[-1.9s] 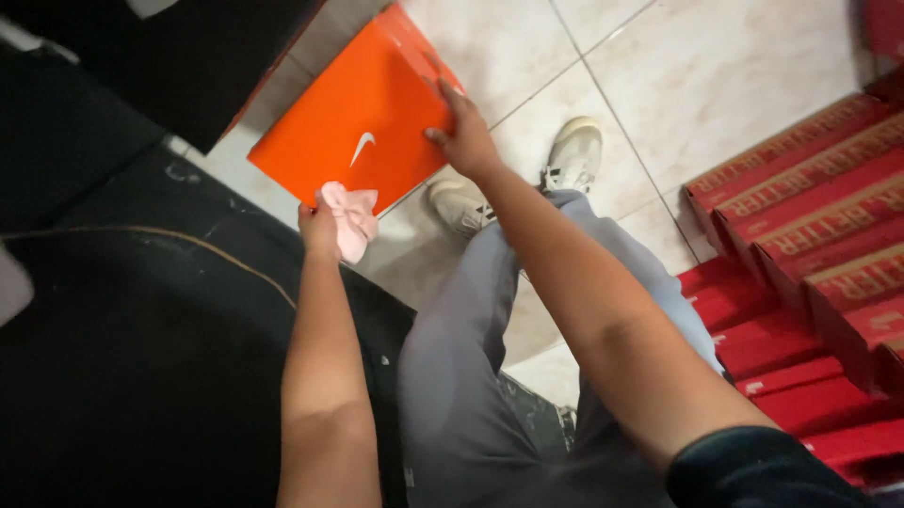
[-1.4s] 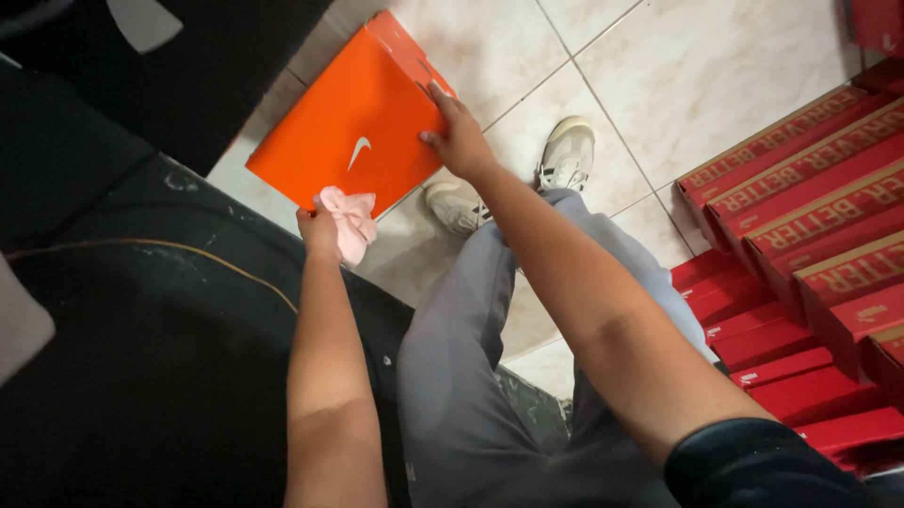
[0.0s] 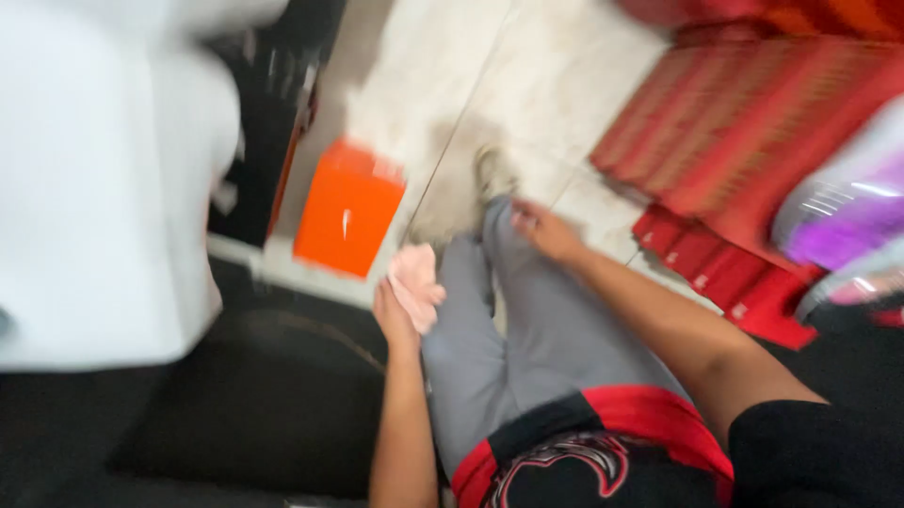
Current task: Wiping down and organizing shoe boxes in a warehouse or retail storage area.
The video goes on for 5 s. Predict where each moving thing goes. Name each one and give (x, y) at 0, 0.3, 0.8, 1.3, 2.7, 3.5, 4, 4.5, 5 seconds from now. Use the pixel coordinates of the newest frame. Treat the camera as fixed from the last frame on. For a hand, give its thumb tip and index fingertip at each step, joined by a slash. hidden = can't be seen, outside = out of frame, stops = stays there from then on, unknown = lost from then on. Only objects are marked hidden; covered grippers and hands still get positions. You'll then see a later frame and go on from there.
pink cloth: (415, 285) (520, 302) (743, 364) (841, 262) outside outside outside (112, 338) (157, 206)
pair of purple sneakers: (852, 209) (852, 209) (852, 209) (860, 196) outside outside outside outside (50, 223)
left hand: (386, 285)/(389, 281) (493, 294)/(498, 280) (734, 352)/(746, 325) (848, 184)/(789, 166) outside outside outside (21, 486)/(18, 451) (54, 277)/(61, 250)
right hand: (511, 224)/(510, 208) (579, 359)/(578, 301) (734, 386)/(782, 341) (856, 270)/(854, 243) outside outside outside (144, 344)/(64, 311) (177, 217)/(132, 170)

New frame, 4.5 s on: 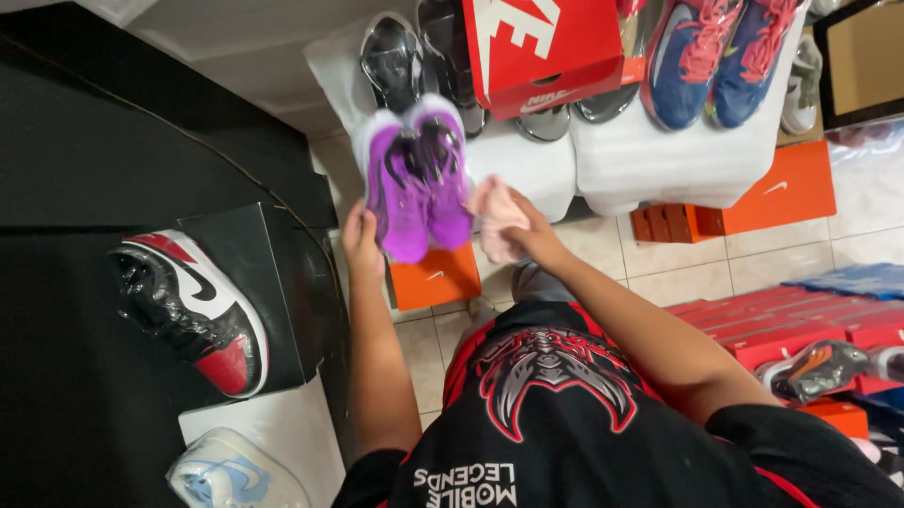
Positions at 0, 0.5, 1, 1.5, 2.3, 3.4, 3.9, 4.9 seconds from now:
pink cloth: (496, 219) (548, 210) (562, 219) (674, 223) (803, 71) (789, 62) (752, 73) (742, 65)
pair of purple sneakers: (415, 179) (508, 177) (529, 178) (659, 160) outside outside outside outside
left hand: (370, 210)/(368, 197) (462, 177)/(459, 171) (485, 178)/(476, 167) (618, 158)/(605, 130) (682, 5)/outside outside outside (739, 1)/outside
right hand: (504, 231)/(499, 200) (553, 219)/(556, 198) (567, 219)/(570, 186) (681, 222)/(691, 186) (809, 76)/(829, 40) (803, 67)/(810, 49) (777, 54)/(762, 46) (756, 52)/(741, 54)

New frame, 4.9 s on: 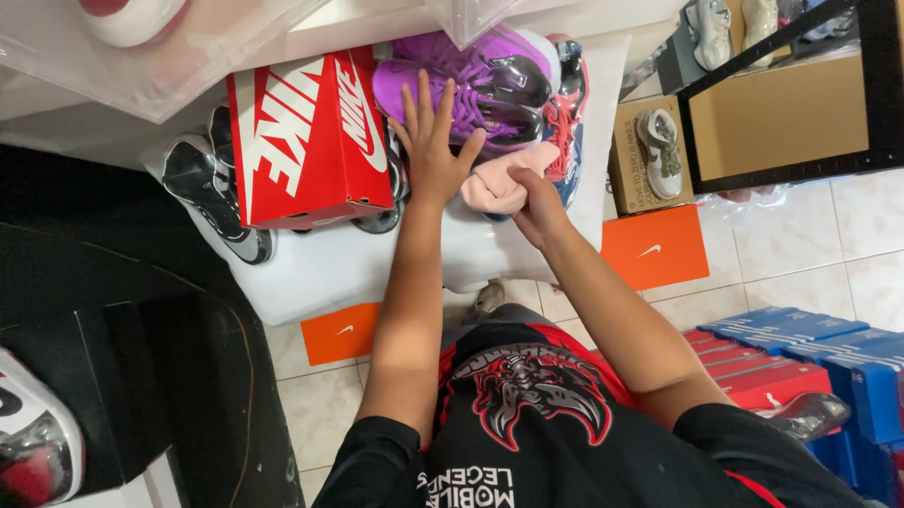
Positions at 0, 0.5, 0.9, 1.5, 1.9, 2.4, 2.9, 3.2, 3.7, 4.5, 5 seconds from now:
pink cloth: (506, 181) (518, 201) (533, 245) (645, 299) (663, 288) (667, 255) (698, 353) (652, 487) outside outside outside
orange Nike shoe box: (653, 250) (653, 250) (653, 250) (653, 250) (653, 250) (643, 250) (670, 323) (656, 420) outside outside outside
left hand: (483, 130)/(453, 81) (482, 141)/(449, 96) (511, 265)/(507, 211) (621, 323)/(640, 302) (601, 270)/(576, 267) (608, 251)/(597, 253) (656, 299)/(619, 283) (657, 376)/(633, 341) outside outside outside
right hand: (511, 172)/(508, 169) (523, 199)/(519, 188) (532, 252)/(534, 212) (619, 330)/(644, 319) (670, 306)/(675, 310) (685, 265)/(681, 265) (711, 372)/(722, 362) outside/(664, 501) outside outside outside

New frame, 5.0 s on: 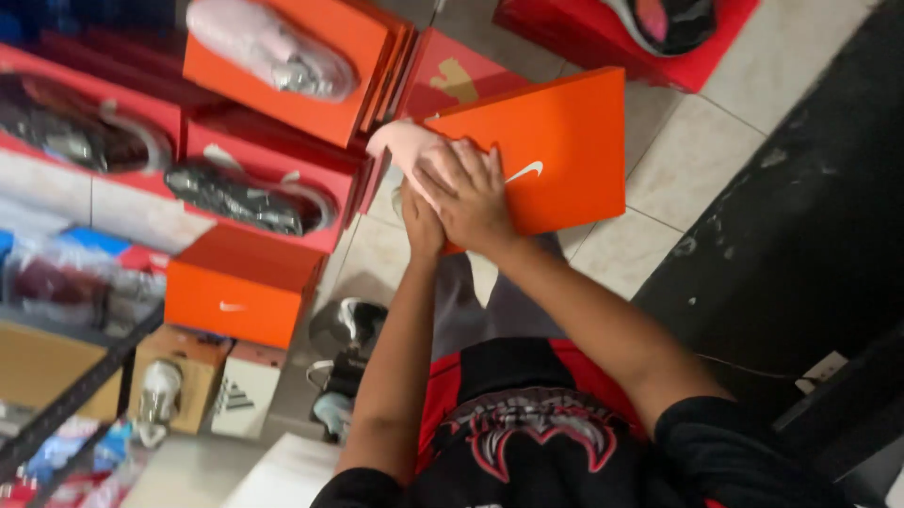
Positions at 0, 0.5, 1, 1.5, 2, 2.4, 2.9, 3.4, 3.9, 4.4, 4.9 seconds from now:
pink cloth: (412, 151) (434, 109) (418, 107) (472, 72) (515, 66) (566, 48) (490, 173) (536, 143) (545, 140) (482, 158) (526, 138)
orange Nike shoe box: (525, 162) (524, 148) (518, 147) (518, 143) (517, 134) (514, 132) (522, 137) stops
left hand: (414, 180)/(414, 157) (427, 174)/(405, 150) (429, 163)/(407, 142) (430, 162)/(410, 146) (426, 155)/(403, 137) (423, 150)/(400, 131) (423, 157)/(409, 136) (421, 159)/(409, 137) (419, 162)/(412, 138) (416, 160)/(407, 143) (401, 168)/(408, 145)
right hand: (439, 186)/(425, 165) (437, 157)/(418, 108) (428, 113)/(401, 97) (468, 101)/(432, 84) (539, 78)/(468, 64) (581, 88)/(556, 62) (488, 199)/(476, 162) (520, 173)/(533, 131) (534, 173)/(540, 128) (472, 195)/(459, 153) (523, 175)/(526, 126)

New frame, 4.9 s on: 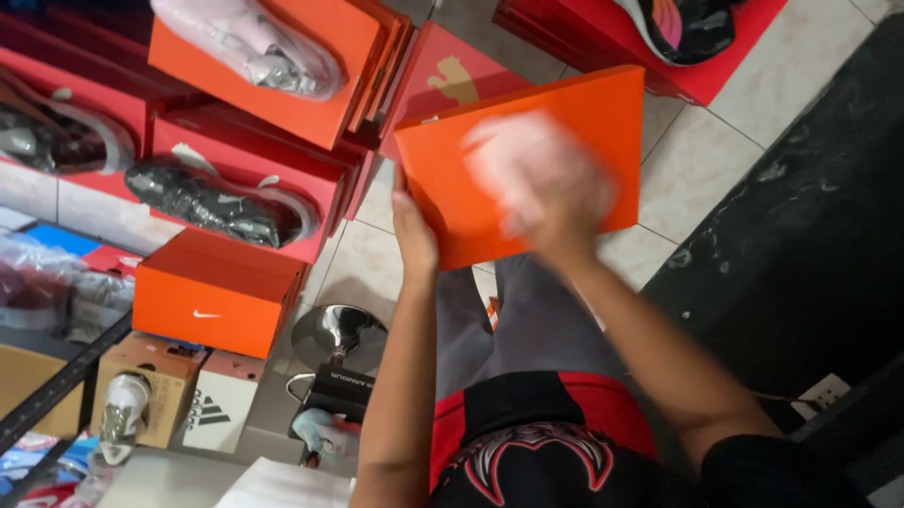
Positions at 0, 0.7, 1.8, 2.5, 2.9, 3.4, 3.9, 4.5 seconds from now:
pink cloth: (525, 167) (588, 70) (592, 37) (505, 86) (447, 183) (388, 147) (416, 225) (394, 260)
orange Nike shoe box: (520, 169) (506, 177) (511, 171) (520, 168) (520, 158) (525, 166) (514, 159) (491, 173)
left hand: (391, 191)/(401, 166) (435, 180)/(397, 170) (435, 181)/(401, 178) (444, 173)/(405, 165) (434, 223)/(387, 184) (406, 140)/(372, 121) (417, 215)/(401, 195) (380, 256)/(387, 245)
right hand: (520, 204)/(527, 155) (561, 142)/(580, 78) (594, 70)/(599, 69) (505, 86)/(512, 87) (472, 225)/(457, 161) (512, 182)/(524, 106) (504, 185)/(516, 109) (513, 173)/(538, 81)

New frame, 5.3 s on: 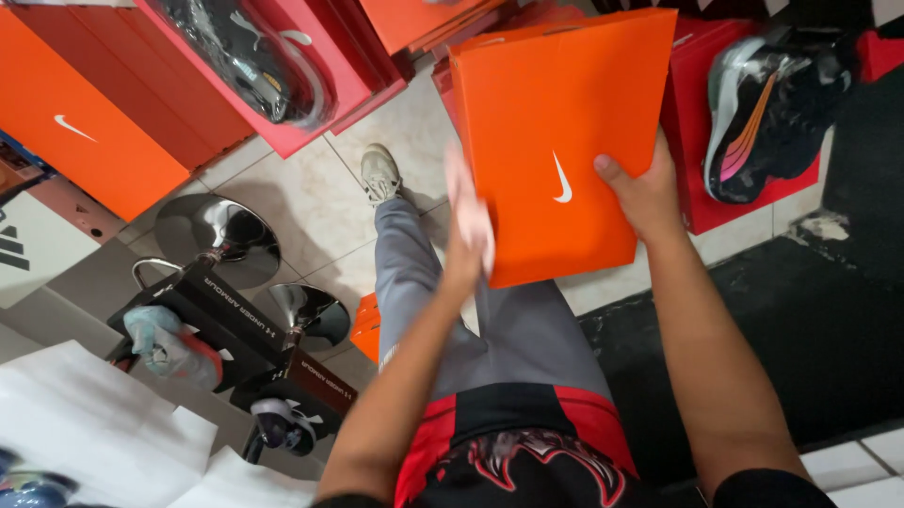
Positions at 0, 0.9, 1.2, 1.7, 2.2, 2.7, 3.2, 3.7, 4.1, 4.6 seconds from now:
pink cloth: (470, 212) (460, 134) (462, 210) (569, 144) (577, 145) (566, 162) (687, 311) (377, 120) (364, 174) (386, 301)
orange Nike shoe box: (561, 152) (566, 154) (566, 153) (557, 149) (552, 154) (554, 152) (570, 220) (460, 210) (459, 204) (454, 199)
left hand: (487, 225)/(463, 155) (477, 148)/(448, 99) (485, 220)/(455, 170) (607, 203)/(636, 146) (491, 170)/(459, 129) (490, 171)/(459, 128) (458, 217)/(448, 160) (296, 262)/(290, 196) (289, 242)/(292, 190) (281, 244)/(281, 191)
right hand: (593, 159)/(627, 119) (594, 161)/(621, 126) (600, 159)/(627, 119) (666, 148)/(625, 113) (556, 212)/(544, 176) (538, 211)/(546, 174) (669, 363)/(643, 277) (381, 193)/(379, 121) (382, 242)/(393, 180) (405, 314)/(369, 315)

